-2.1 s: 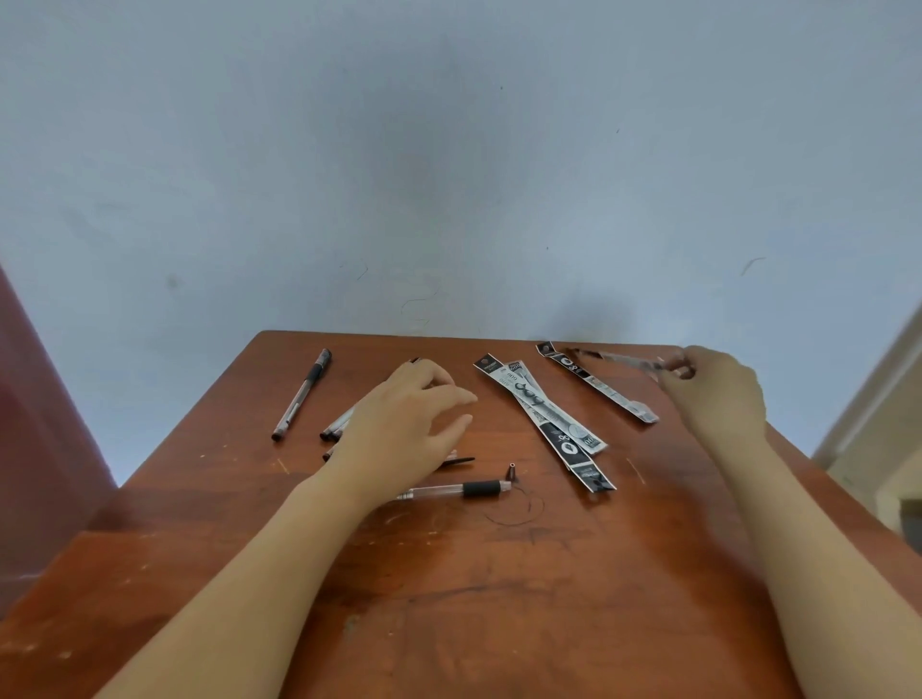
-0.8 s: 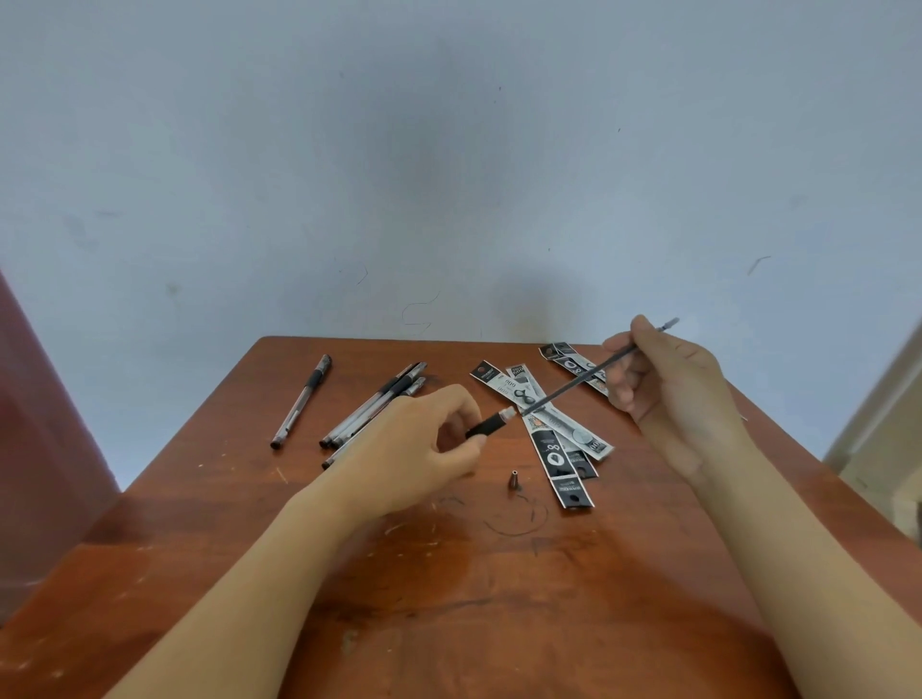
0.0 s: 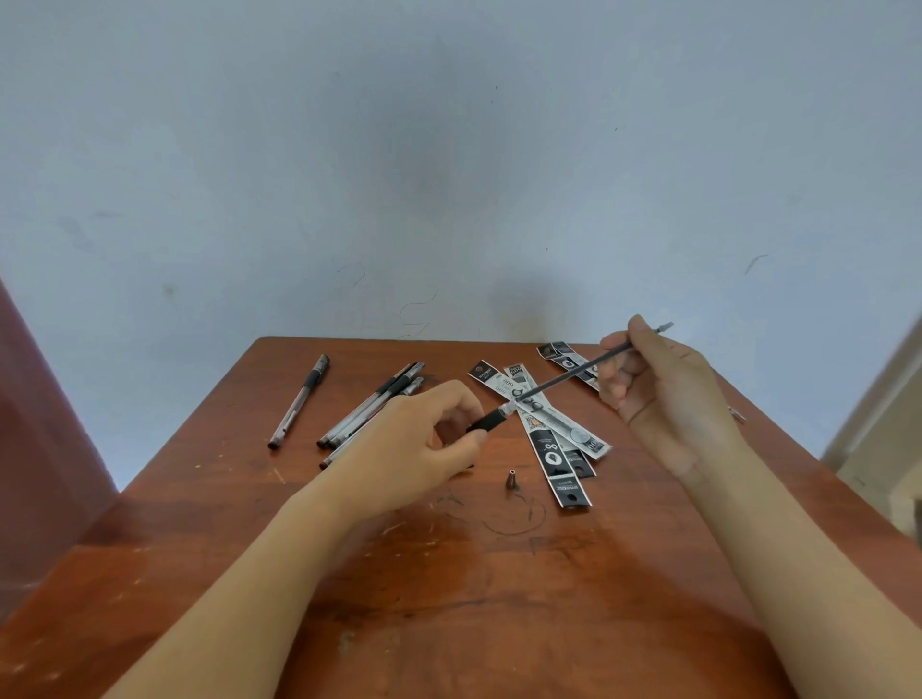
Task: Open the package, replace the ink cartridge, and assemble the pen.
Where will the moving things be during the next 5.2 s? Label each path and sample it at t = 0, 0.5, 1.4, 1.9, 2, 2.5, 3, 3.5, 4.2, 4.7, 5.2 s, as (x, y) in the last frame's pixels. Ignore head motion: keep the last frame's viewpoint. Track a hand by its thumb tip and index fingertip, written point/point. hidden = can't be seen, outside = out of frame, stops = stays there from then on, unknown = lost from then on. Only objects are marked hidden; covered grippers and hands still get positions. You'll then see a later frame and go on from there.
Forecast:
clear pen with black grip: (478, 424) (476, 428) (466, 427) (458, 434) (455, 436) (447, 441) (451, 447) (450, 439) (423, 410) (407, 399) (430, 406)
black ink refill: (595, 362) (590, 367) (518, 412) (519, 412) (513, 415) (496, 426) (497, 444) (478, 429) (458, 394) (444, 377) (465, 383)
tiny white refill tip protector: (666, 326) (669, 318) hidden hidden hidden hidden hidden hidden hidden hidden (722, 428)
left hand: (494, 428)/(497, 428) (492, 431)/(495, 431) (479, 423)/(513, 399) (493, 424)/(521, 405) (488, 425)/(516, 418) (491, 424)/(492, 442) (491, 437)/(496, 461) (463, 428)/(465, 462) (462, 406)/(471, 385) (436, 392)/(456, 368) (455, 398)/(458, 333)
right hand: (624, 314)/(601, 341) (615, 318)/(589, 348) (525, 405)/(518, 408) (527, 404)/(522, 405) (519, 409)/(516, 411) (499, 414)/(499, 424) (503, 433)/(513, 446) (570, 395)/(571, 412) (752, 438)/(737, 433) (736, 437)/(732, 432) (500, 460)/(500, 447)

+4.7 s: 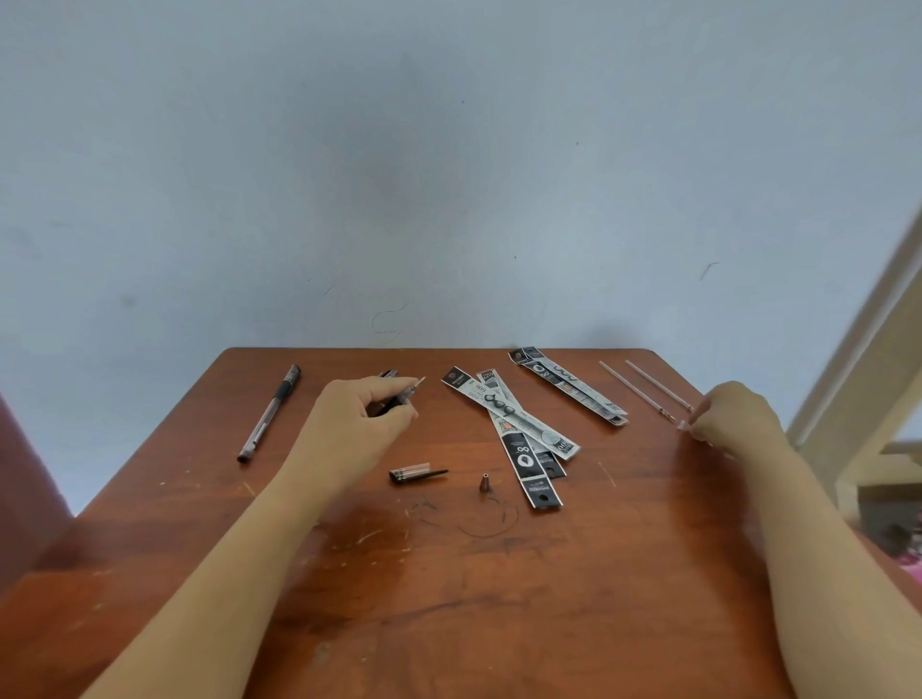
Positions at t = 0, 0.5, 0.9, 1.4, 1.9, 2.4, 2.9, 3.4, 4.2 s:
clear pen with black grip: (380, 406) (403, 412) (416, 426) (421, 428) (426, 433) (432, 435) (430, 438) stops
black ink refill: (416, 383) (437, 389) (457, 407) (465, 416) hidden hidden hidden hidden hidden
metal pen tip cone: (486, 483) (486, 483) (484, 484) (486, 417) (478, 424) (473, 429) (469, 434) (467, 436) (464, 442)
left hand: (409, 399)/(428, 374) (428, 404)/(430, 340) (443, 427)/(452, 404) (449, 431)/(463, 419) (452, 433)/(472, 413) (461, 435)/(476, 415) (459, 438)/(473, 418) (458, 441)/(472, 424) (452, 439)/(464, 419)
right hand: (696, 434)/(692, 428) (473, 463)/(473, 451) (467, 479)/(458, 472) (471, 421)/(469, 413) (463, 427)/(459, 420) (454, 426)/(451, 430) (463, 419)/(483, 450) (458, 424)/(467, 444) (459, 435)/(463, 449)

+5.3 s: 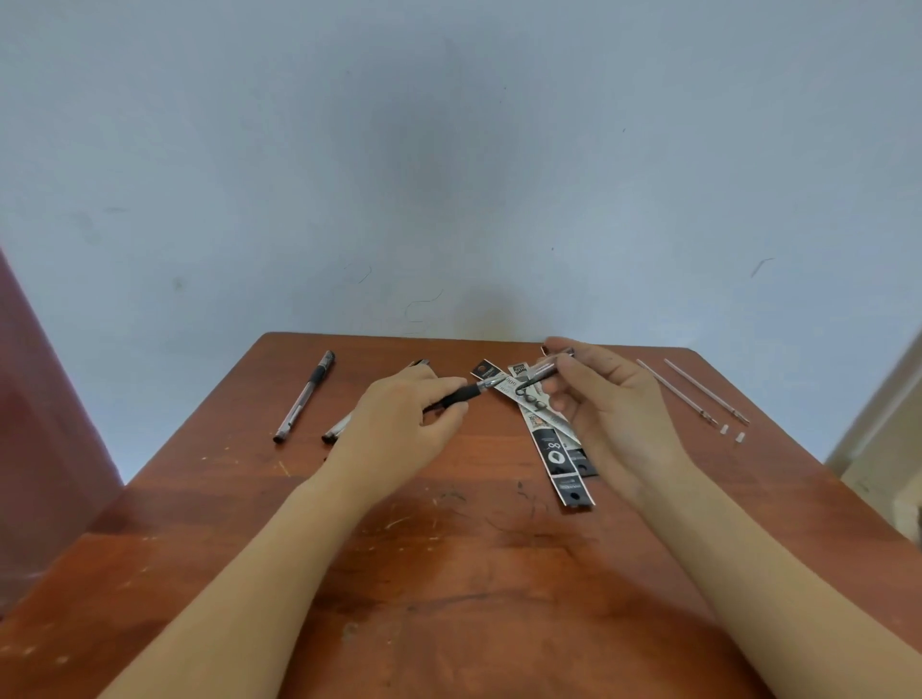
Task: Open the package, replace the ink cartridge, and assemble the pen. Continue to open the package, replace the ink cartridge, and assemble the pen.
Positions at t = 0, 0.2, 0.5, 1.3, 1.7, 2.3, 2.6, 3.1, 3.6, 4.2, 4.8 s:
clear pen with black grip: (449, 399) (454, 404) (459, 410) (475, 423) (464, 416) (271, 376) (288, 393) (271, 420) stops
clear pen cap with black clip: (542, 369) (530, 378) (512, 391) (515, 414) (506, 407) (281, 360) (300, 377) stops
clear pen with black grip: (375, 416) (375, 416) (375, 416) (375, 416) (375, 416) (375, 416) (375, 416) (375, 416) (372, 417) (451, 420) (471, 415)
clear pen cap with black clip: (419, 382) (419, 382) (419, 382) (419, 382) (419, 382) (419, 382) (419, 382) (419, 382) (419, 384) (527, 393) (522, 407)
left hand: (463, 393)/(479, 375) (469, 397)/(488, 378) (472, 404)/(491, 379) (473, 419)/(499, 396) (465, 405)/(484, 380) (256, 410)/(260, 403) (268, 407)/(274, 391) (389, 398)/(378, 408) (385, 412)/(372, 407) (453, 421)/(447, 421) (481, 416)/(486, 419)
right hand: (551, 358)/(539, 346) (538, 369)/(528, 355) (514, 390)/(506, 376) (513, 412)/(504, 409) (505, 406)/(496, 403) (435, 523)/(432, 448) (429, 512)/(432, 449) (435, 505)/(435, 450) (430, 512)/(432, 453) (535, 365)/(538, 358) (517, 385)/(511, 396)

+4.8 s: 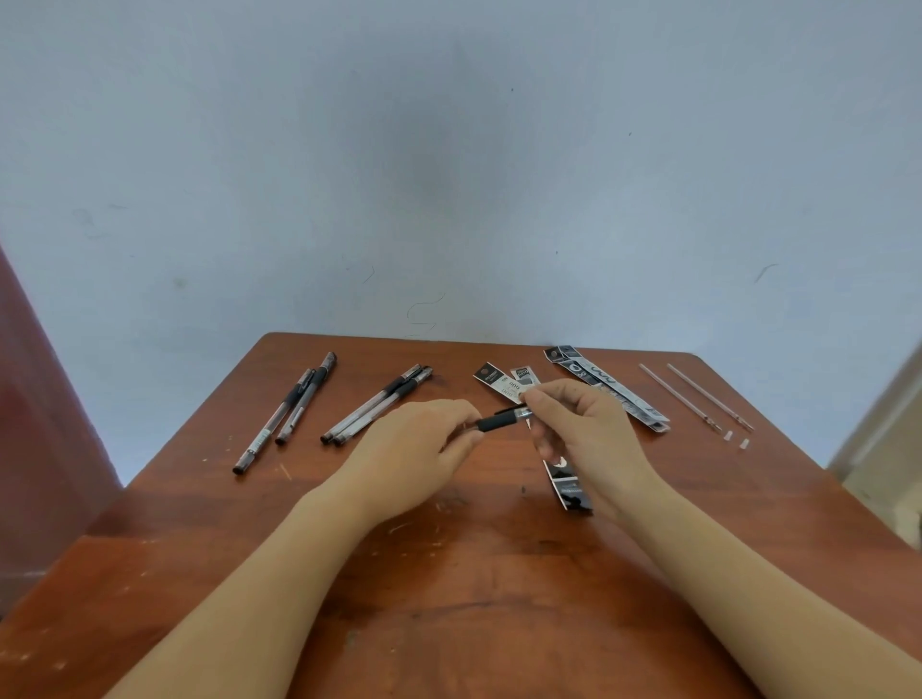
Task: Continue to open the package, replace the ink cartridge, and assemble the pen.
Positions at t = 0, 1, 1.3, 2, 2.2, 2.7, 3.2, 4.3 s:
clear pen with black grip: (484, 424) (489, 411) (486, 411) (394, 366) (408, 377) (442, 397) (469, 410) (459, 416)
clear pen cap with black clip: (527, 412) (547, 399) (551, 397) (494, 447) (478, 477) stops
metal pen tip cone: hidden hidden hidden (458, 334) (468, 346) (505, 386) (522, 412) (522, 417)
left hand: (486, 421)/(490, 424) (506, 399)/(500, 396) (511, 397)/(502, 409) (418, 366)/(429, 355) (425, 377)/(435, 365) (450, 406)/(466, 390) (472, 419)/(488, 395) (470, 418)/(486, 394)
right hand: (522, 390)/(516, 401) (548, 377)/(540, 391) (544, 377)/(538, 391) (496, 450)/(476, 434) (476, 474)/(455, 465) (510, 388)/(509, 419) (523, 378)/(519, 438) (514, 414)/(510, 415)

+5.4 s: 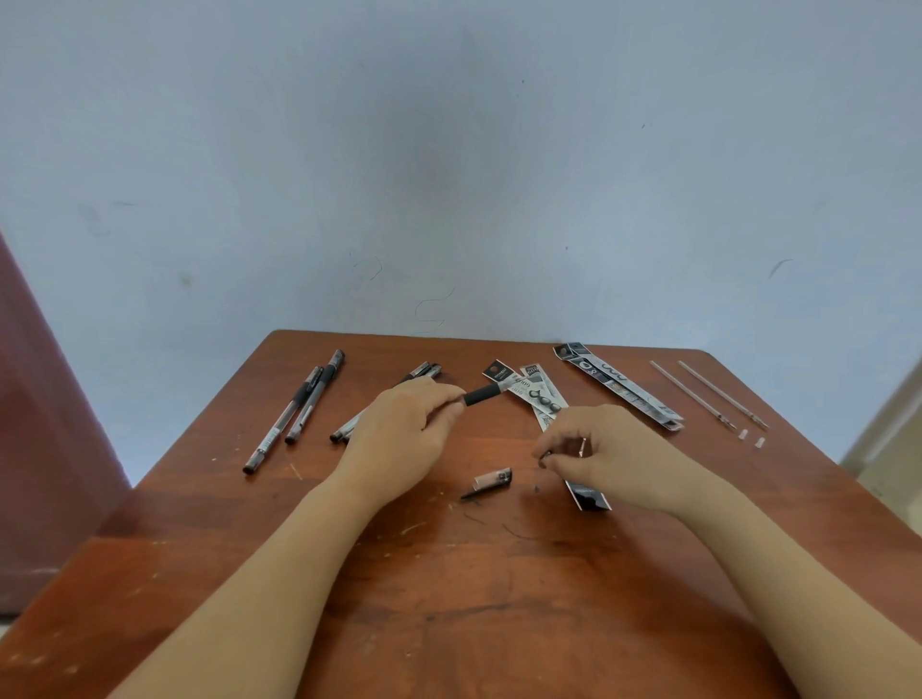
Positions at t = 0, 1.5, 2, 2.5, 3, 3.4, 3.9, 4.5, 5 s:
clear pen with black grip: (461, 401) (465, 403) (453, 396) (453, 401) (466, 440) (471, 450) stops
metal pen tip cone: (543, 461) (531, 487) stops
empty translucent refill: hidden (593, 384) (727, 383) (722, 394) (735, 402) stops
black and white refill package: (536, 398) (536, 398) (536, 398) (536, 398) (571, 411) (566, 408) (555, 397) (500, 410) (489, 403)
left hand: (460, 392)/(475, 379) (458, 392)/(470, 378) (445, 388)/(454, 374) (448, 391)/(457, 375) (466, 431)/(477, 414) (470, 434)/(481, 420) (470, 401)/(475, 351) (473, 404)/(497, 382) (470, 400)/(485, 374)
right hand: (539, 454)/(522, 456) (624, 367)/(625, 371) (782, 406)/(761, 407) (781, 400)/(772, 410) (570, 431)/(577, 419) (591, 429)/(580, 410) (575, 414)/(557, 414) (565, 409)/(548, 405) (570, 402)/(599, 395)

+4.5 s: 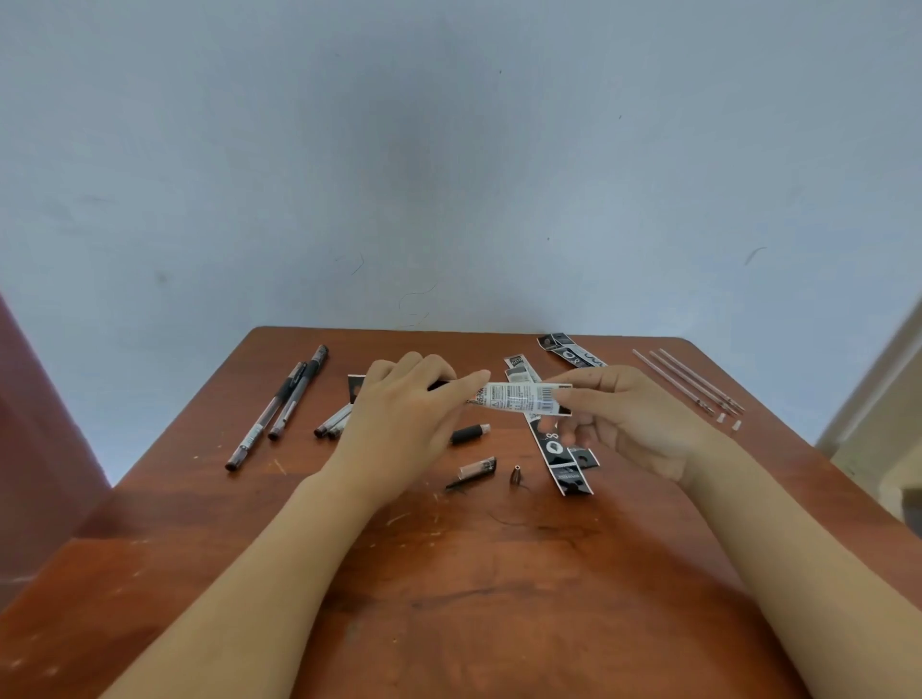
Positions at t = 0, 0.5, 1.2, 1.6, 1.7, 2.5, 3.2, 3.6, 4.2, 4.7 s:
black and white refill package: (475, 395) (462, 387) (461, 382) (460, 382) (462, 384) (463, 386) (435, 367) (418, 352) (433, 358) (495, 383)
black ink refill: hidden hidden hidden hidden hidden hidden (561, 356) (604, 325) (627, 321) (644, 432)
left hand: (457, 395)/(480, 373) (453, 390)/(468, 365) (448, 384)/(464, 358) (449, 384)/(466, 357) (450, 385)/(467, 360) (450, 385)/(467, 361) (426, 377)/(433, 341) (404, 365)/(401, 325) (416, 372)/(412, 322) (469, 402)/(480, 351)
right hand: (548, 397)/(530, 394) (552, 390)/(580, 383) (552, 375)/(541, 360) (543, 392)/(533, 378) (542, 394)/(534, 383) (533, 399)/(533, 389) (598, 352)/(603, 357) (663, 311)/(671, 324) (689, 307)/(699, 323) (591, 336)/(583, 355)

